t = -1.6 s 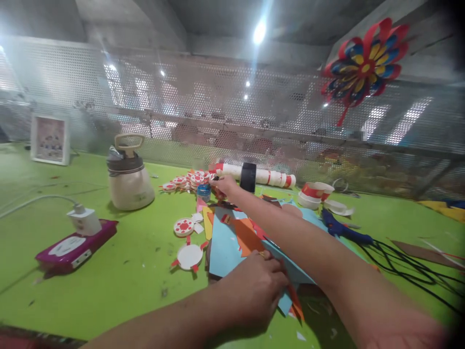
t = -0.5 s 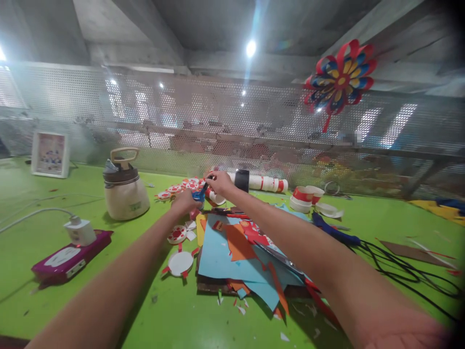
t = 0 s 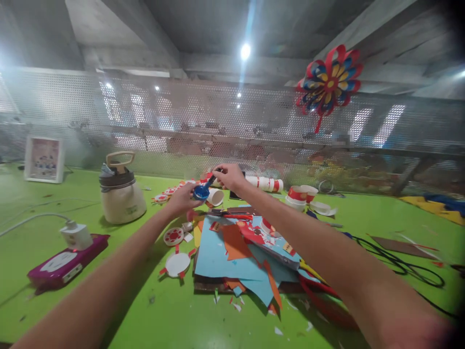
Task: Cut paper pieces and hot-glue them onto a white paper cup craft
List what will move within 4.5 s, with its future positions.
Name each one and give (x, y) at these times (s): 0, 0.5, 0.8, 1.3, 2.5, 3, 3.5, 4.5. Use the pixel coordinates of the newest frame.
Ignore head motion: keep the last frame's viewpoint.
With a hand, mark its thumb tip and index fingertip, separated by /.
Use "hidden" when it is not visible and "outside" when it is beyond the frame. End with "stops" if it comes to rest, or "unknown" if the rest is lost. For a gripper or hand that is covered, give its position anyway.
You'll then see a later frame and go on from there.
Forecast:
small jar of blue paint: (201, 193) (247, 225) (265, 243) (262, 257) (257, 264) (257, 258) (252, 249) (252, 247)
black marker with blue-painted tip: (211, 180) (281, 209) (306, 230) (309, 256) (323, 268) (303, 246) (312, 240) (303, 231)
left hand: (204, 203)/(203, 189) (251, 239)/(252, 216) (265, 259)/(270, 233) (256, 272)/(269, 247) (255, 282)/(266, 257) (256, 276)/(266, 246) (253, 268)/(257, 238) (252, 263)/(256, 237)
right hand: (212, 173)/(211, 175) (286, 206)/(284, 199) (310, 235)/(307, 227) (326, 263)/(314, 258) (345, 270)/(350, 273) (318, 249)/(313, 237) (326, 235)/(327, 228) (317, 213)/(326, 229)

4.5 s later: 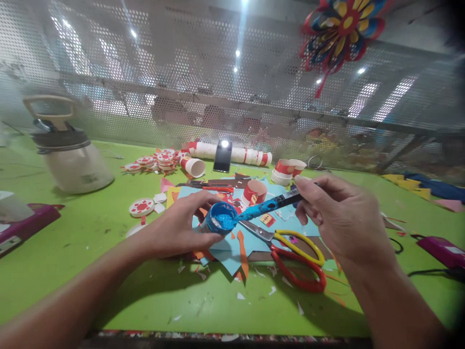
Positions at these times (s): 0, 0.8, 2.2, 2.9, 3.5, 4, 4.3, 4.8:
small jar of blue paint: (220, 219) (215, 216) hidden (187, 176) stops
black marker with blue-painted tip: (278, 203) (296, 198) (290, 197) (285, 203) (276, 208) (263, 212) stops
right hand: (297, 182)/(304, 200) (320, 176)/(327, 186) (302, 182)/(304, 183) (289, 189)/(293, 194) (277, 198)/(280, 200) (262, 208)/(266, 208) stops

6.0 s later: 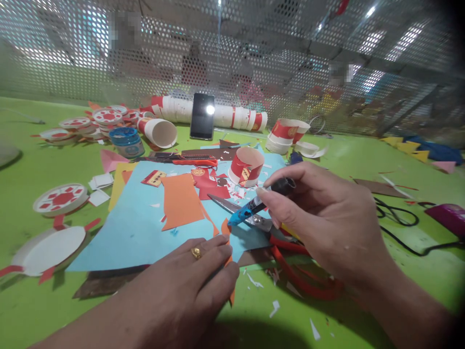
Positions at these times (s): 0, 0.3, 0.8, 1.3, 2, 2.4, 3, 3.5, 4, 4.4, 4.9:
black marker with blue-painted tip: (259, 203) (258, 203) (258, 203) (256, 206) (271, 202) (272, 207) (256, 210) (254, 210) (254, 212) stops
left hand: (227, 307)/(239, 272) (224, 304)/(238, 272) (220, 298)/(239, 273) (224, 303)/(239, 275) (230, 312)/(235, 277) (225, 306)/(235, 277) (228, 310)/(232, 280) (224, 309)/(233, 280) (224, 310)/(235, 277) (229, 309)/(237, 274) (233, 313)/(236, 276)
right hand: (259, 196)/(264, 193) (259, 196)/(264, 193) (258, 196)/(262, 193) (255, 202)/(260, 199) (274, 192)/(282, 197) (273, 198)/(282, 204) (256, 205)/(261, 204) (255, 205)/(261, 202) (256, 208)/(260, 203) (254, 214)/(259, 211) (254, 209)/(257, 212)

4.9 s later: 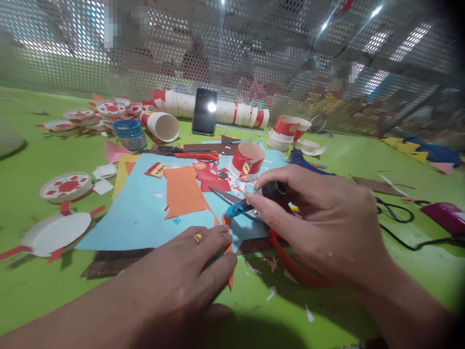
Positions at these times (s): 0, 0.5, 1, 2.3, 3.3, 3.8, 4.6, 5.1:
black marker with blue-painted tip: (251, 202) (289, 185) (272, 192) (252, 199) (246, 199) (250, 199) (258, 199) (254, 201)
left hand: (232, 295)/(235, 262) (227, 296)/(233, 265) (227, 296)/(231, 266) (226, 302)/(234, 264) (227, 301)/(229, 270) (228, 303)/(230, 271) (224, 297)/(229, 271) (225, 299)/(230, 271)
right hand: (255, 196)/(258, 200) (291, 175)/(288, 175) (277, 182)/(281, 185) (257, 198)/(259, 193) (246, 200)/(242, 195) unknown

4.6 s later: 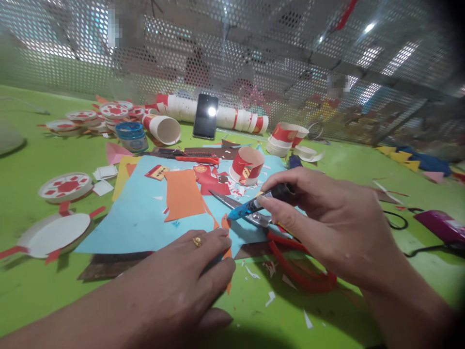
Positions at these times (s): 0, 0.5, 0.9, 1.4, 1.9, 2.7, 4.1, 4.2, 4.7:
black marker with blue-painted tip: (259, 203) (255, 205) (250, 197) (251, 198) (254, 200) (268, 201) (258, 202) stops
left hand: (223, 301)/(228, 275) (224, 304)/(229, 275) (226, 304)/(231, 274) (230, 305)/(232, 280) (229, 307)/(231, 281) (221, 303)/(228, 274) (232, 312)/(230, 292) (233, 314)/(231, 292) (240, 316)/(235, 292)
right hand: (262, 203)/(262, 199) (260, 207)/(259, 204) (251, 194)/(249, 193) (255, 192)/(249, 193) (256, 195)/(253, 194) (273, 197)/(269, 191) (263, 187)/(264, 187) stops

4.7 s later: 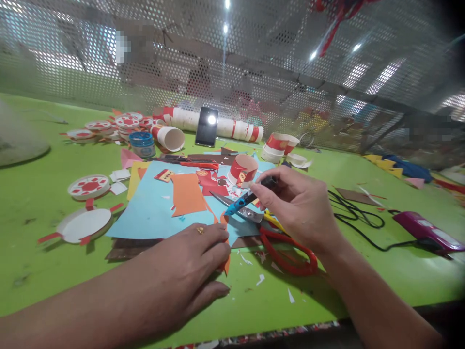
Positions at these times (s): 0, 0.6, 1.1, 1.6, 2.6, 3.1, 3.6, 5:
black marker with blue-painted tip: (249, 196) (245, 198) (247, 198) (248, 197) (245, 198) (262, 189) (255, 197) (248, 200)
left hand: (234, 284)/(231, 271) (235, 285)/(231, 271) (232, 286)/(229, 271) (232, 284)/(229, 270) (232, 283)/(231, 269) (232, 281)/(234, 267) (229, 282)/(230, 264) (224, 283)/(225, 261)
right hand: (252, 187)/(254, 187) (249, 191)/(250, 187) (250, 191)/(251, 188) (252, 190)/(250, 186) (250, 191)/(249, 192) (268, 183)/(268, 184) (260, 193)/(257, 192) (251, 197)/(250, 196)

